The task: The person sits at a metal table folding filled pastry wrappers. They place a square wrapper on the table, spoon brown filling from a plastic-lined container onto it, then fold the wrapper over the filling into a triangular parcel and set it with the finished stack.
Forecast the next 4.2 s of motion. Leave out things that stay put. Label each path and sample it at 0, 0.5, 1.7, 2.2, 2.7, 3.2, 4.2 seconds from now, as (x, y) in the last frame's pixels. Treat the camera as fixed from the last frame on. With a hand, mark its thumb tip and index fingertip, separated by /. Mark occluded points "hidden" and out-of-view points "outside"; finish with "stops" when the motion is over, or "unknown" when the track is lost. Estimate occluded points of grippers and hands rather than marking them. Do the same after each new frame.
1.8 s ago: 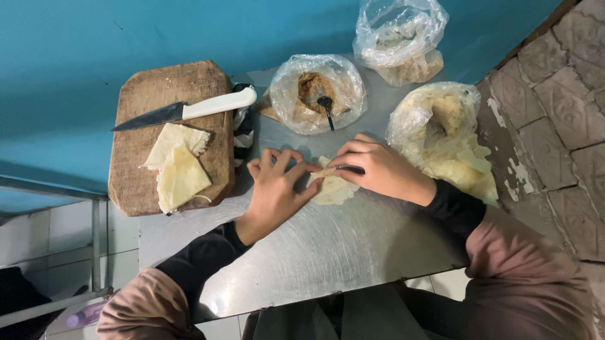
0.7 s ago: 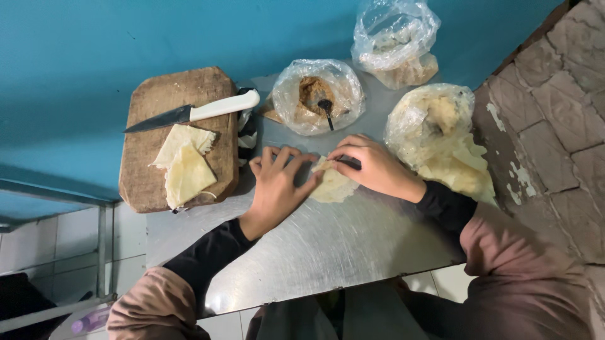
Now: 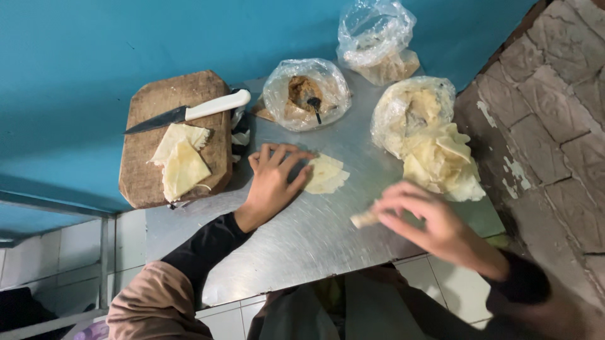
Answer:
small black spoon: (316, 108) (316, 108) (316, 108) (316, 108) (312, 96) (323, 102) (343, 125)
pale pastry wrapper: (365, 218) (399, 262) hidden hidden hidden hidden hidden
left hand: (309, 170)/(310, 157) (306, 176)/(310, 168) (297, 191)/(309, 179) (303, 186)/(311, 176) (307, 194)/(319, 180) (304, 193)/(318, 181) (296, 192)/(310, 183)
right hand: (382, 223)/(373, 214) (413, 265)/(402, 259) (425, 313)/(430, 308) (328, 130)/(316, 116) (328, 104)/(316, 94) (339, 101)/(334, 95) (376, 114)/(365, 115)

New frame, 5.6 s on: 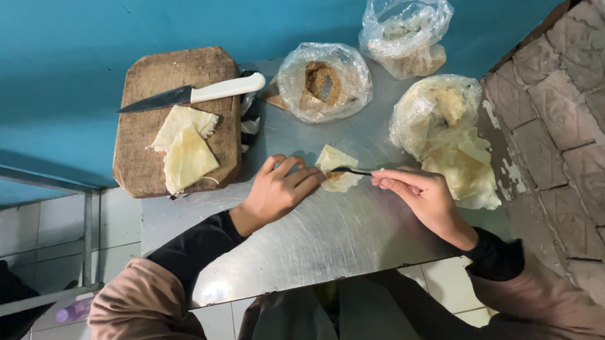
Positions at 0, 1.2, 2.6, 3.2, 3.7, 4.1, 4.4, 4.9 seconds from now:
small black spoon: (352, 171) (352, 171) (332, 98) stops
left hand: (311, 185)/(321, 173) (310, 187)/(320, 175) (323, 178)/(328, 169) (327, 186)/(323, 174) (326, 193)/(336, 176) (325, 197)/(330, 180) stops
right hand: (388, 187)/(377, 173) (387, 169)/(375, 165) (359, 178)/(365, 167) (348, 182)/(349, 166) (350, 193)/(345, 166) (348, 192)/(341, 177) (352, 192)/(345, 183) (352, 194)/(345, 183)

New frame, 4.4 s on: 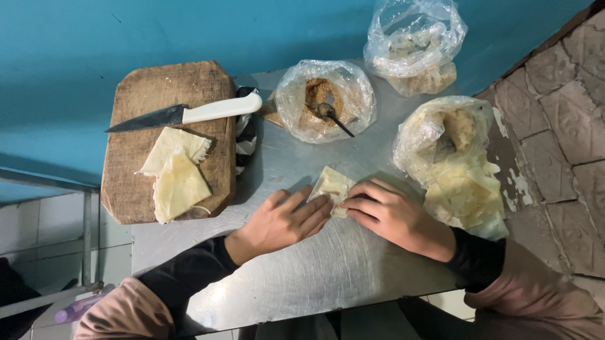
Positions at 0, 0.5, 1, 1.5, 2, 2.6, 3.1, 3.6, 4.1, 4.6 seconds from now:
left hand: (324, 217)/(329, 200) (321, 217)/(328, 203) (325, 220)/(325, 202) (328, 205)/(324, 198) (328, 211)/(323, 197) (326, 200)/(314, 195) (322, 199)/(317, 191) (322, 195)/(313, 189) (324, 191)/(312, 189) (322, 191)/(320, 184)
right hand: (352, 216)/(345, 206) (352, 219)/(345, 207) (358, 219)/(350, 210) (346, 202)/(347, 192) (347, 207)/(345, 195) (342, 193)/(349, 186) (346, 199)/(338, 189) (343, 188)/(345, 182) (340, 186)/(334, 180) (338, 190)/(337, 179)

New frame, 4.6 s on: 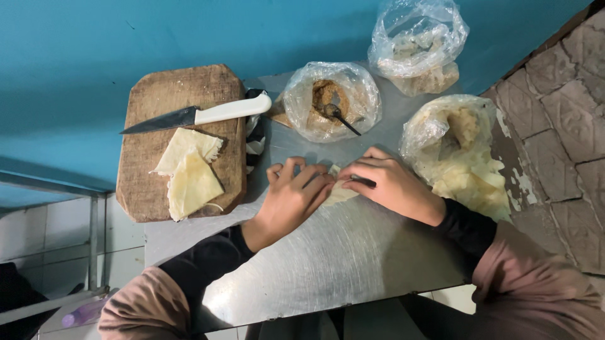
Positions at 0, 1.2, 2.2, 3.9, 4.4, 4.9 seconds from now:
small black spoon: (340, 118) (340, 118) (340, 118) (340, 118) (340, 118) (337, 106)
pale pastry wrapper: (338, 178) (332, 177) (362, 192) hidden hidden hidden
left hand: (329, 189)/(328, 182) (328, 183)/(325, 175) (327, 194)/(316, 191) (319, 200)/(316, 186) (326, 194)/(324, 186) (323, 195)/(328, 188)
right hand: (345, 188)/(344, 178) (345, 182)/(338, 172) (376, 200)/(370, 191) (407, 290)/(400, 284) (404, 204)/(398, 182) (340, 118)/(341, 108)

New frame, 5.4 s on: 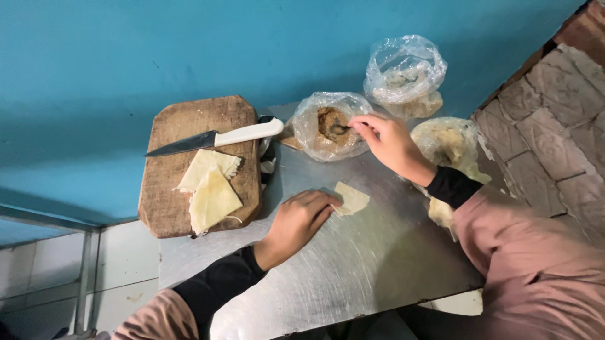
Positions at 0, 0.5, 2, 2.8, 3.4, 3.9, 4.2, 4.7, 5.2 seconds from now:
small black spoon: (345, 127) (344, 127) (356, 190) (357, 193) (365, 160) (339, 130) (347, 126) (367, 179) (358, 189)
right hand: (358, 126)/(352, 122) (360, 122)/(350, 122) (386, 188)/(375, 188) (386, 183)/(376, 186) (392, 165)/(383, 158) (350, 132)/(343, 125) (361, 125)/(353, 120) (398, 170)/(386, 173) (387, 206)/(376, 196)

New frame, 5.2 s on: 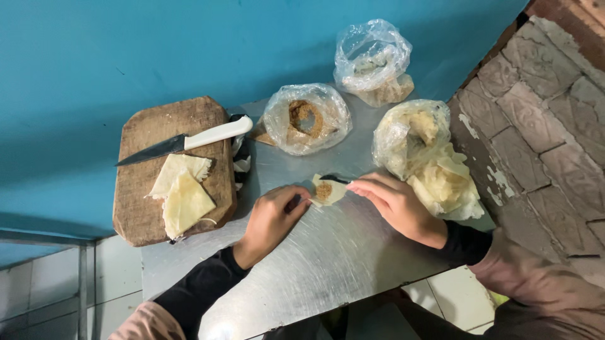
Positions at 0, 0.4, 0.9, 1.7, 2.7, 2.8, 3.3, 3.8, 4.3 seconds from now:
small black spoon: (337, 179) (332, 195) (341, 192) (321, 135) stops
left hand: (308, 204)/(306, 196) (308, 204)/(306, 195) (309, 204)/(306, 195) (310, 203)/(310, 193) (313, 212)/(320, 195) (312, 213)/(320, 195) (313, 214)/(320, 196) (302, 215)/(320, 198) (306, 214)/(320, 194)
right hand: (364, 194)/(353, 185) (363, 216)/(348, 205) (368, 211)/(356, 202) (336, 157)/(334, 138) (341, 193)/(341, 184) (338, 193)/(337, 185) (334, 205)/(328, 192) (340, 202)/(328, 194) (340, 205)/(326, 195)

